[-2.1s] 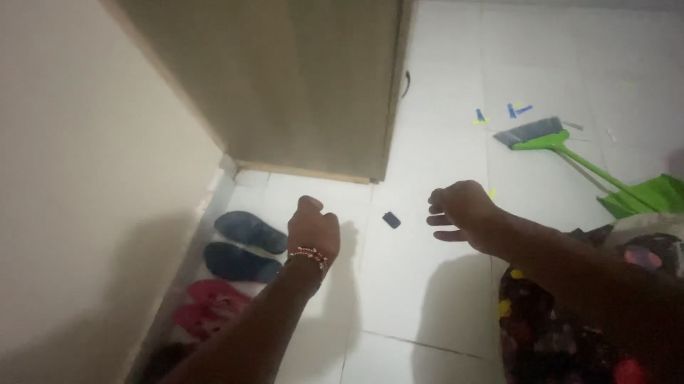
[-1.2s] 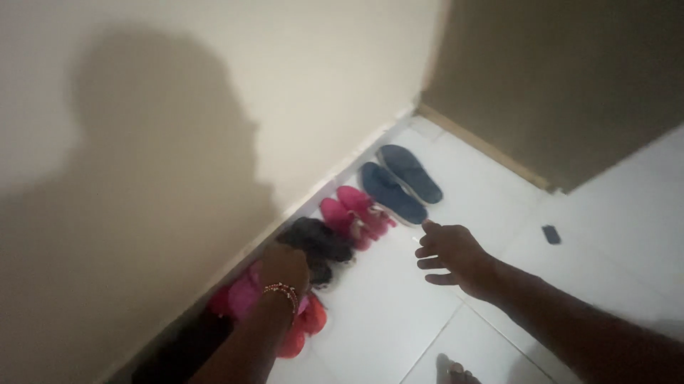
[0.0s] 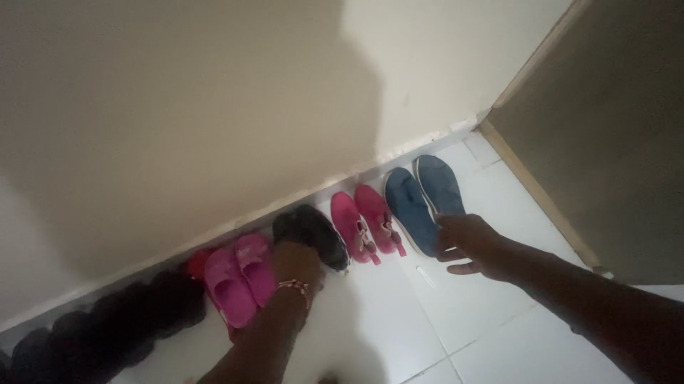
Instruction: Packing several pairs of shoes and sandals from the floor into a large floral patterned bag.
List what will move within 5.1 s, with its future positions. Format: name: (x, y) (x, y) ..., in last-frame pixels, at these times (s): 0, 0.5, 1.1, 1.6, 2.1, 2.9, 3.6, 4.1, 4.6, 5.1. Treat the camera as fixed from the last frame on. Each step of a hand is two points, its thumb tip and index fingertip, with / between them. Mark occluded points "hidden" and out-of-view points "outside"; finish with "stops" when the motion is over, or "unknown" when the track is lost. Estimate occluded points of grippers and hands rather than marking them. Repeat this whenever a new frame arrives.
blue slide sandal with cream sole: (440, 189) (440, 189) (440, 189) (440, 189) (430, 186) (418, 180) (440, 167) (467, 162) (526, 199) (544, 253)
blue slide sandal with cream sole: (411, 211) (411, 211) (411, 211) (411, 211) (396, 196) (389, 192) (391, 178) (400, 164) (481, 184) (509, 227)
left hand: (316, 274)/(307, 270) (342, 257)/(330, 255) (369, 231)/(365, 218) (388, 221)/(382, 210) (365, 216)/(359, 211) (383, 217)/(376, 220) (382, 188)/(380, 199) (382, 172)/(401, 206) (472, 236)/(471, 238) (508, 266)/(493, 265)
right hand: (431, 228)/(431, 233) (431, 220)/(427, 224) (426, 190)/(427, 201) (423, 193)/(431, 205) (426, 185)/(431, 188) (425, 188)/(430, 194) (441, 185)/(431, 187) (476, 167)/(438, 187) (528, 203)/(489, 211) (551, 247)/(510, 249)

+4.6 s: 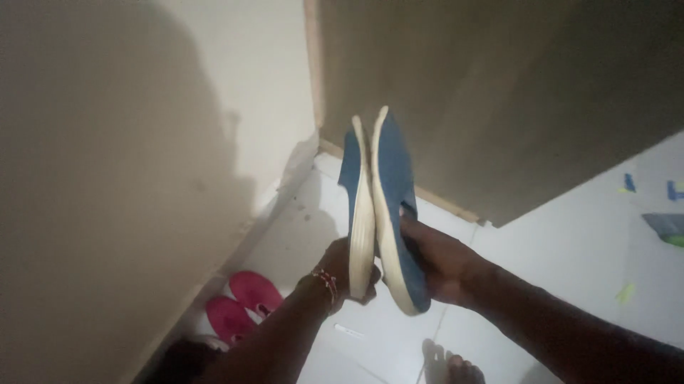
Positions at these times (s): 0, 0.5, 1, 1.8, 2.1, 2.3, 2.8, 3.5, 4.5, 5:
blue slide sandal with cream sole: (398, 208) (452, 237) (549, 263) outside outside outside outside outside outside outside
blue slide sandal with cream sole: (358, 208) (404, 233) (468, 256) outside outside outside outside outside outside outside
left hand: (378, 260)/(381, 259) (423, 270)/(414, 271) (475, 274)/(478, 281) outside outside outside outside outside outside outside
right hand: (399, 213)/(378, 230) (445, 235)/(418, 250) (533, 254)/(491, 262) outside outside outside outside outside outside outside

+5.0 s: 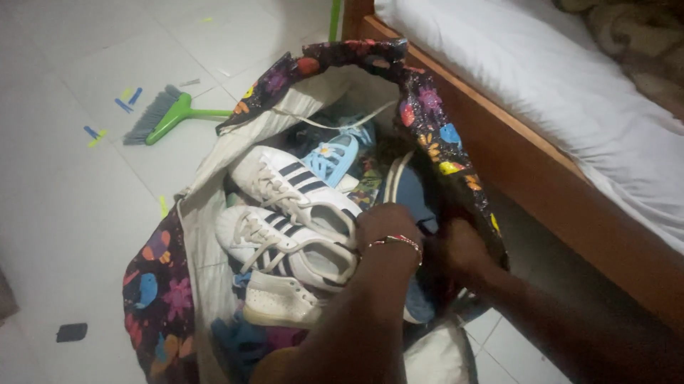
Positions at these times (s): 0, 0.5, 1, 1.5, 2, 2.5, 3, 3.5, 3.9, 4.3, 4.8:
blue slide sandal with cream sole: (414, 229) (417, 233) (431, 229) (411, 209) (419, 218) (412, 219) (412, 219) (412, 219) (412, 219) hidden hidden
blue slide sandal with cream sole: (391, 197) (392, 202) (400, 204) (387, 195) (391, 201) (388, 213) (388, 213) (388, 213) (388, 213) hidden hidden
large floral patterned bag: (315, 224) (315, 224) (333, 209) (328, 205) (327, 218) (346, 223) (375, 224) (380, 212) stops
left hand: (406, 229)/(396, 228) (418, 237)/(388, 192) (436, 283)/(415, 207) (406, 242)/(396, 199) (420, 261)/(384, 209) (392, 234)/(382, 229) (316, 216)/(302, 212) (215, 234)/(217, 246) (13, 314)/(1, 310) outside outside
right hand: (432, 241)/(445, 232) (475, 246)/(519, 241) (469, 267)/(458, 283) (469, 268)/(463, 292) (457, 246)/(458, 274) (447, 257)/(456, 266) (432, 246)/(445, 258) (287, 208)/(297, 228) (46, 271)/(66, 278) outside outside

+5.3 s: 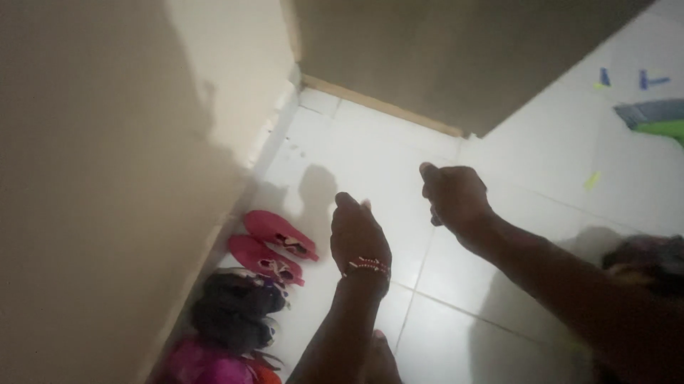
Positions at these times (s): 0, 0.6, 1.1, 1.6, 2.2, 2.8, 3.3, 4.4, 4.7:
pair of pink ankle boots: (271, 247) (271, 247) (271, 247) (271, 247) (271, 247) (254, 193) (265, 199) (293, 189) (303, 165)
left hand: (366, 201)/(354, 209) (294, 210)/(292, 215) (262, 272)/(247, 271) (250, 265)/(240, 265) (233, 230)/(240, 236) (249, 217)/(259, 214) (275, 250)/(271, 242) (223, 191)/(275, 173) (269, 162)/(291, 149)
right hand: (424, 165)/(426, 194) (353, 173)/(359, 180) (316, 185)/(320, 185) (301, 203)/(310, 204) (253, 223)/(279, 203) (239, 228)/(265, 216) (271, 228)/(274, 226) (311, 172)/(326, 180) (345, 137)/(356, 147)

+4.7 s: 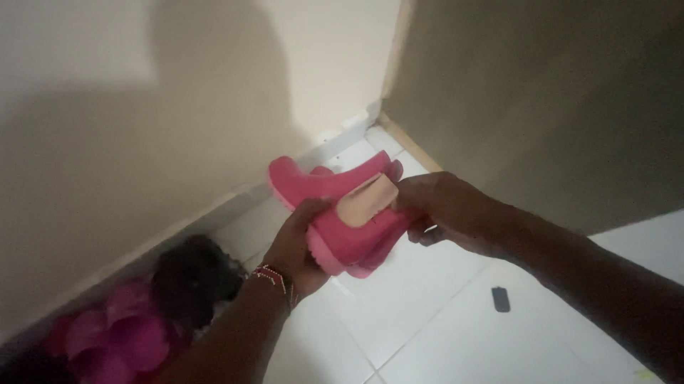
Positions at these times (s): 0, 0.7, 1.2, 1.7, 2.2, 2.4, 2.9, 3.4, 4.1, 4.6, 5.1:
pair of pink ankle boots: (344, 211) (453, 217) (536, 236) (645, 301) outside outside outside hidden outside outside outside
left hand: (326, 198)/(344, 194) (430, 205)/(446, 202) (538, 222)/(521, 223) (655, 278)/(633, 278) outside outside outside outside outside outside outside
right hand: (399, 203)/(405, 214) (485, 221)/(476, 225) (569, 246)/(552, 251) outside/(659, 324) outside outside outside unknown

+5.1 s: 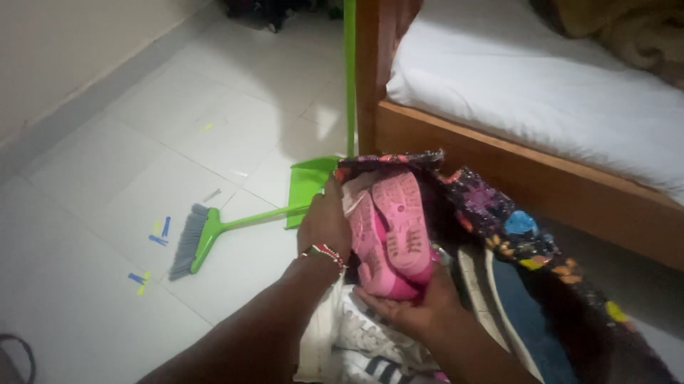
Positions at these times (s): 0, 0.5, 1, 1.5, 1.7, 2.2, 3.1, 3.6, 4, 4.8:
pair of pink ankle boots: (390, 235) (380, 231) (365, 217) (370, 216) (367, 217) (377, 218) (425, 254) (425, 254) (425, 254) hidden
large floral patterned bag: (460, 293) (452, 282) (451, 274) (440, 272) (432, 270) (419, 277) (457, 299) (504, 343) stops
left hand: (332, 208)/(333, 188) (327, 194)/(324, 176) (347, 199)/(338, 203) (344, 193)/(340, 195) (348, 190)/(339, 191) (339, 229)/(329, 207) (357, 258)/(348, 247) (336, 284)/(315, 276) outside unknown
right hand: (417, 251)/(383, 250) (423, 262)/(407, 285) (357, 276)/(356, 223) (344, 261)/(341, 220) (339, 258)/(340, 218) (353, 261)/(355, 208) (462, 258)/(468, 219) (495, 249)/(487, 256) (553, 268)/(514, 263) unknown

